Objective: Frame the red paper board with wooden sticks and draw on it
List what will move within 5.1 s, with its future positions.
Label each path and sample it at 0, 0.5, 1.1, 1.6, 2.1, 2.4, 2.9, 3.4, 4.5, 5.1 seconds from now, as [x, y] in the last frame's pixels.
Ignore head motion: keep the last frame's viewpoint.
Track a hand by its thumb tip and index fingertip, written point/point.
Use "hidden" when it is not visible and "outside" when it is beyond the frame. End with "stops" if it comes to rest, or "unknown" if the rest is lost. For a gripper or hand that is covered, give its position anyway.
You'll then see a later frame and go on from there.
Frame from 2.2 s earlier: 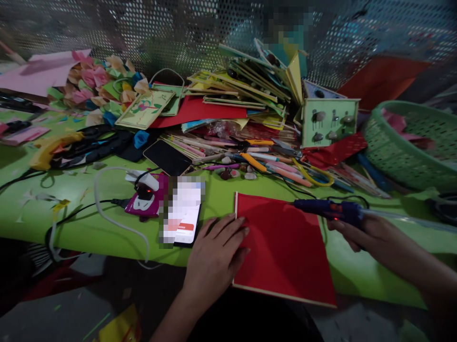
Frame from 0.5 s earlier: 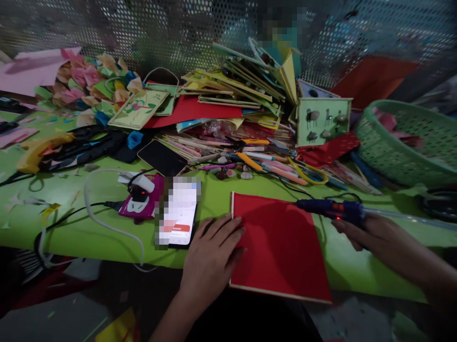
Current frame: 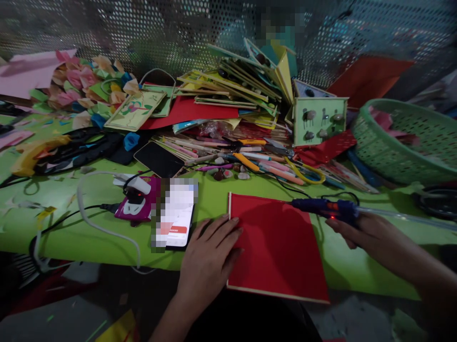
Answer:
blue hot glue gun: [331, 209] [328, 209] [345, 211] [347, 212] [353, 213] [353, 213] [354, 214] [353, 212] [330, 208] [329, 207]
right hand: [326, 220]/[353, 243] [323, 219]/[350, 243] [339, 222]/[366, 247] [342, 223]/[363, 244] [350, 223]/[358, 237] [348, 223]/[368, 244] [348, 224]/[376, 249] [346, 223]/[370, 247] [326, 219]/[353, 240] [324, 218]/[350, 240]

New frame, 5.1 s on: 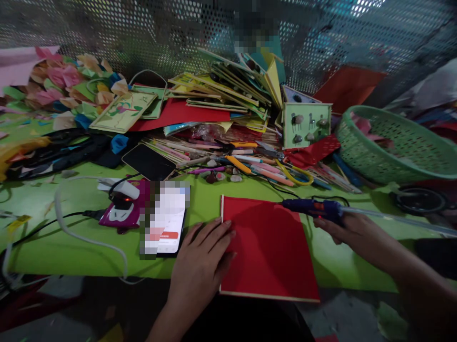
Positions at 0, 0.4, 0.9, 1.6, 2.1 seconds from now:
blue hot glue gun: [318, 208] [327, 210] [336, 212] [304, 206] hidden

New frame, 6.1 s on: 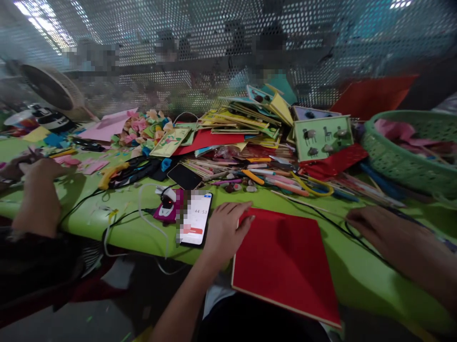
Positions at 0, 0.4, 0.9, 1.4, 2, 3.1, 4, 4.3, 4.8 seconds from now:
thin wooden stick: [308, 205] [284, 204] [314, 196] [296, 202] [267, 211] [268, 212] [267, 212] [267, 212] [278, 213]
left hand: [250, 217]/[253, 205] [249, 195]/[250, 201] [278, 197]/[283, 202] [258, 212]/[261, 216] [248, 220]/[247, 213] [247, 237]/[247, 225] [246, 226]/[247, 210] [246, 226]/[246, 210] [243, 224]/[246, 209]
right hand: [350, 221]/[347, 221] [325, 221]/[318, 215] [300, 212]/[300, 210] [331, 198]/[334, 179] [288, 215]/[284, 216] [276, 212]/[271, 213] [275, 211]/[270, 215] [275, 211]/[270, 214] [338, 217]/[325, 210]

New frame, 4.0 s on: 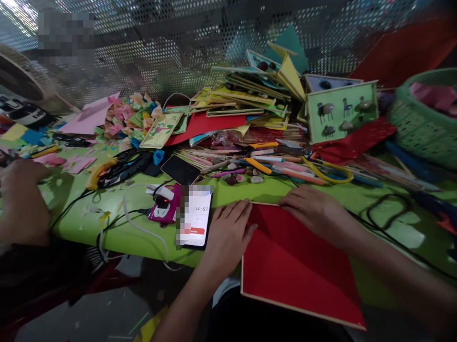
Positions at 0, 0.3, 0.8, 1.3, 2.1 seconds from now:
thin wooden stick: [275, 204] [276, 204] [289, 206] stops
right hand: [286, 204]/[279, 208] [285, 204]/[279, 207] [366, 210]/[348, 203] [342, 223]/[324, 210] [330, 229]/[315, 210]

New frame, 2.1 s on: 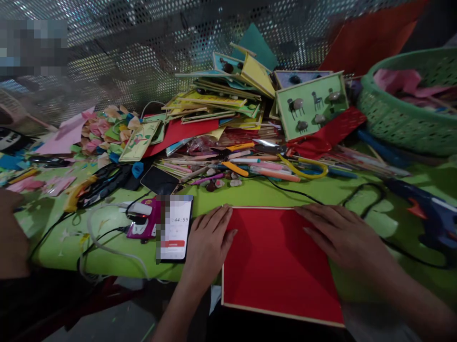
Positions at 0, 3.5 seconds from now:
right hand: [309, 228]/[294, 209] [325, 257]/[304, 231]

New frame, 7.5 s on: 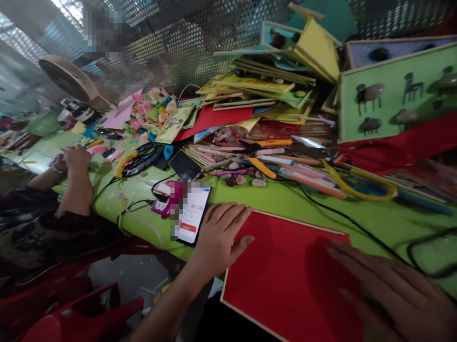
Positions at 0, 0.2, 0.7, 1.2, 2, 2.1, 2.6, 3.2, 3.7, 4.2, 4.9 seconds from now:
red paper board: [289, 276] [289, 276] [289, 276] [289, 279] [286, 274] [286, 274] [284, 274] [282, 271] [281, 274] stops
left hand: [253, 235]/[252, 208] [257, 243]/[258, 212] [256, 238]/[259, 212] [260, 241]/[258, 211] [262, 251]/[263, 216] [263, 249]/[263, 216] [254, 240]/[260, 212] [250, 233]/[253, 212] [244, 236]/[247, 218] [238, 250]/[243, 234] [238, 249]/[242, 236]
right hand: [351, 289]/[337, 254] [342, 289]/[327, 252] [338, 280]/[332, 239] [335, 279]/[323, 239] [333, 285]/[318, 247] [333, 284]/[319, 246] [333, 276]/[322, 241] [295, 250]/[284, 218] [295, 252]/[288, 217] [247, 244]/[231, 214] [249, 237]/[229, 211]

